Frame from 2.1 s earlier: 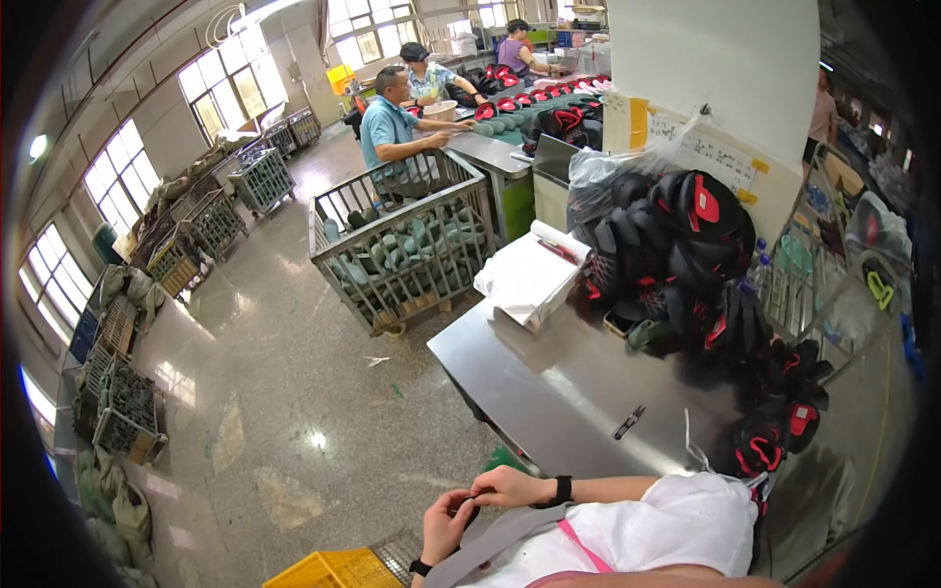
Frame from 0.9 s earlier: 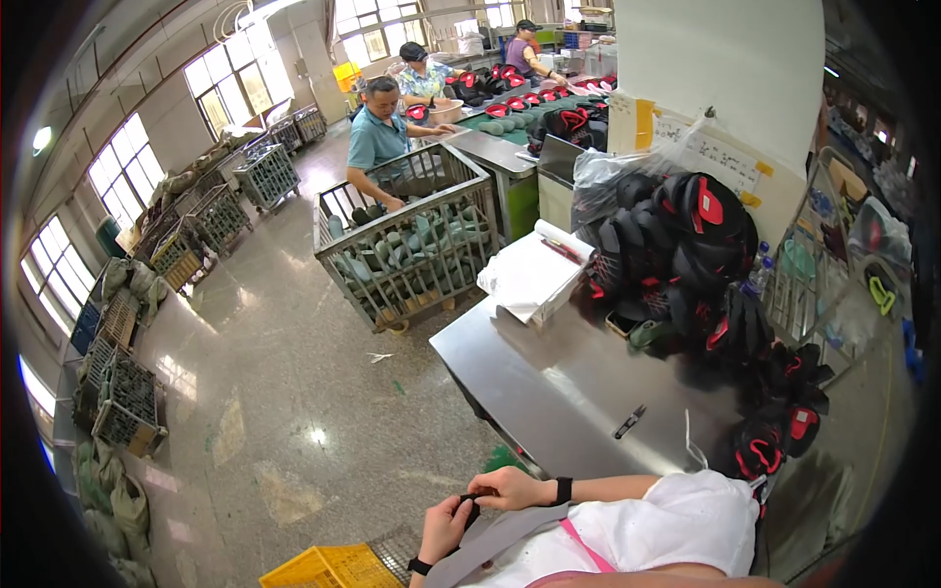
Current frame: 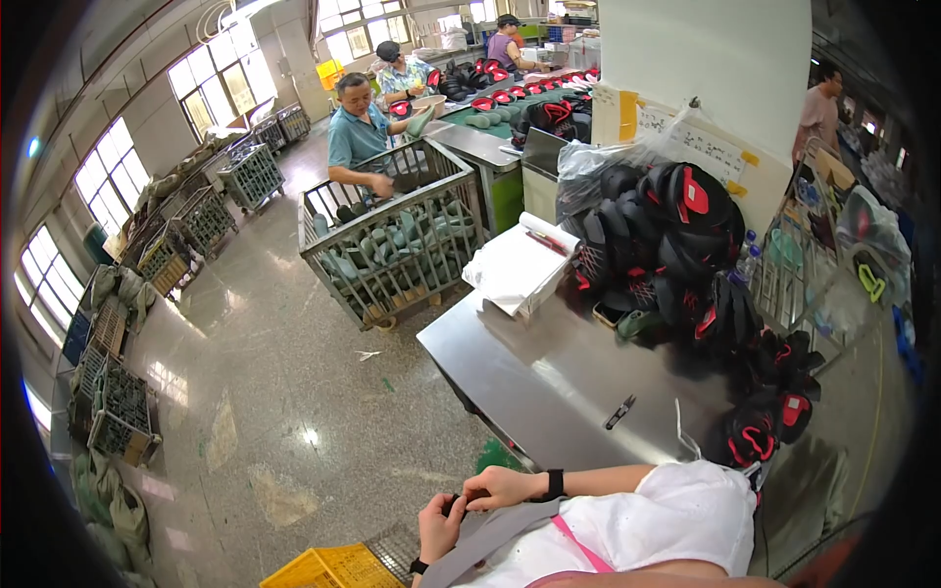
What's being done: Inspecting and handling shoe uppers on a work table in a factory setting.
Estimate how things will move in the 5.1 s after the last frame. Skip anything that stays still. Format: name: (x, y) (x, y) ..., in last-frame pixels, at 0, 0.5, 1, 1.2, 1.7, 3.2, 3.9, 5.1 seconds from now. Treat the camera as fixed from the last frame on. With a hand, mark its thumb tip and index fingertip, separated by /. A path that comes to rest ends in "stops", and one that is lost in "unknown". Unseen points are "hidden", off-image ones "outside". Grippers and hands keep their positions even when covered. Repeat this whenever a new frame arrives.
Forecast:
right hand: (471, 507)/(471, 500) (479, 506)/(482, 499) (467, 506)/(470, 498) (469, 505)/(470, 498) (468, 503)/(467, 498) (458, 498)/(457, 493) (462, 502)/(466, 497) (459, 501)/(451, 499)

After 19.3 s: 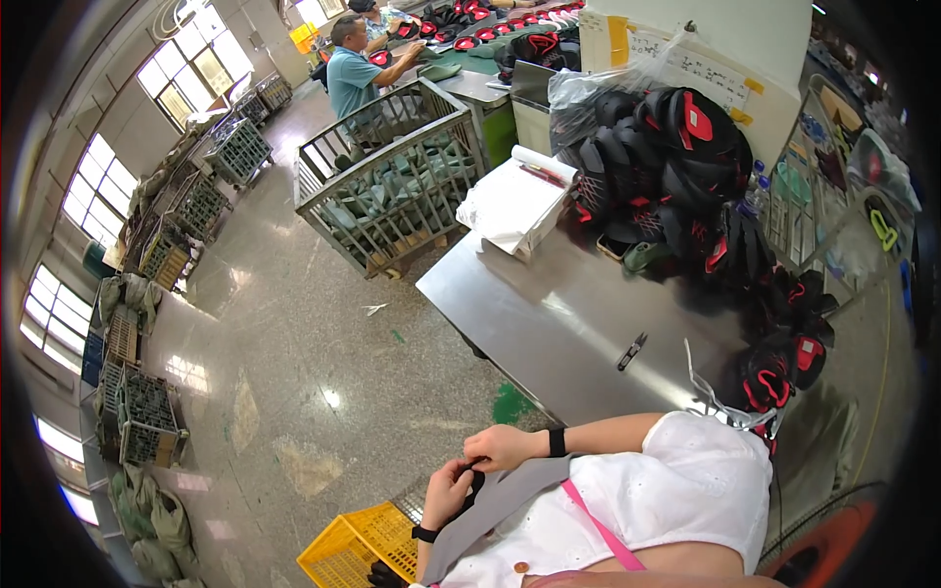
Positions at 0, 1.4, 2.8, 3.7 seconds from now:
small black fabric strip: (476, 478) (467, 480) (449, 495) (451, 505)

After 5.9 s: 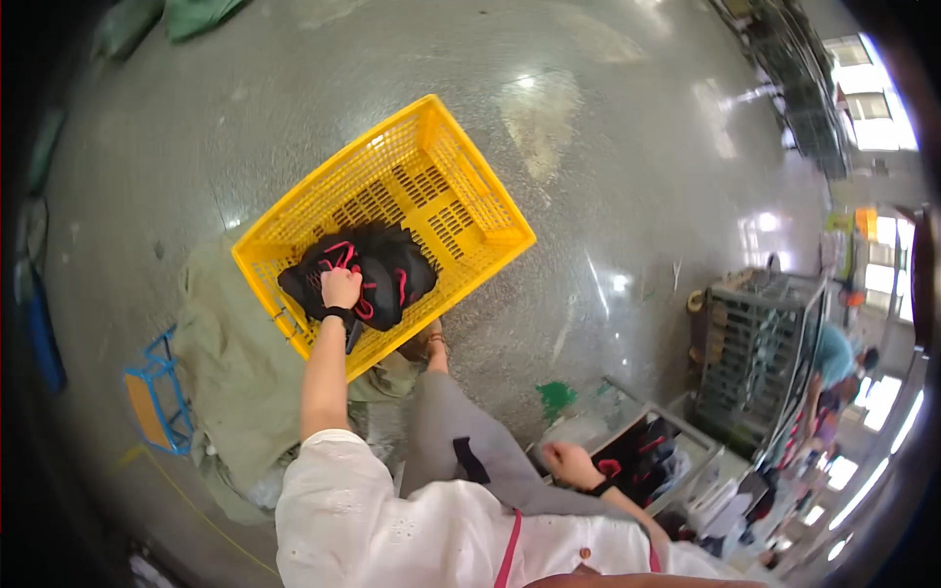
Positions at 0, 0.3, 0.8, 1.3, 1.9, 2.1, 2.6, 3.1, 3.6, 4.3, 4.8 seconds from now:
bundle of black and red shoe uppers: (360, 278) (528, 345) (713, 549) outside (676, 572) (671, 570) outside outside (635, 581) (640, 581) (660, 581)
black thread snips: (609, 567) (609, 567) (609, 567) hidden hidden hidden outside outside outside outside outside
left hand: (357, 277)/(352, 283) (530, 405)/(527, 405) outside outside (737, 554)/(731, 556) (734, 556)/(730, 556) outside outside (658, 566)/(663, 574) (640, 534)/(668, 537) (675, 542)/(672, 548)
right hand: (547, 454)/(546, 452) (514, 448)/(530, 413) (665, 563)/(684, 521) (640, 558)/(651, 545) (602, 543)/(608, 548) (599, 542)/(604, 545) (570, 582)/(578, 584) outside outside (591, 587)/outside (610, 572)/outside

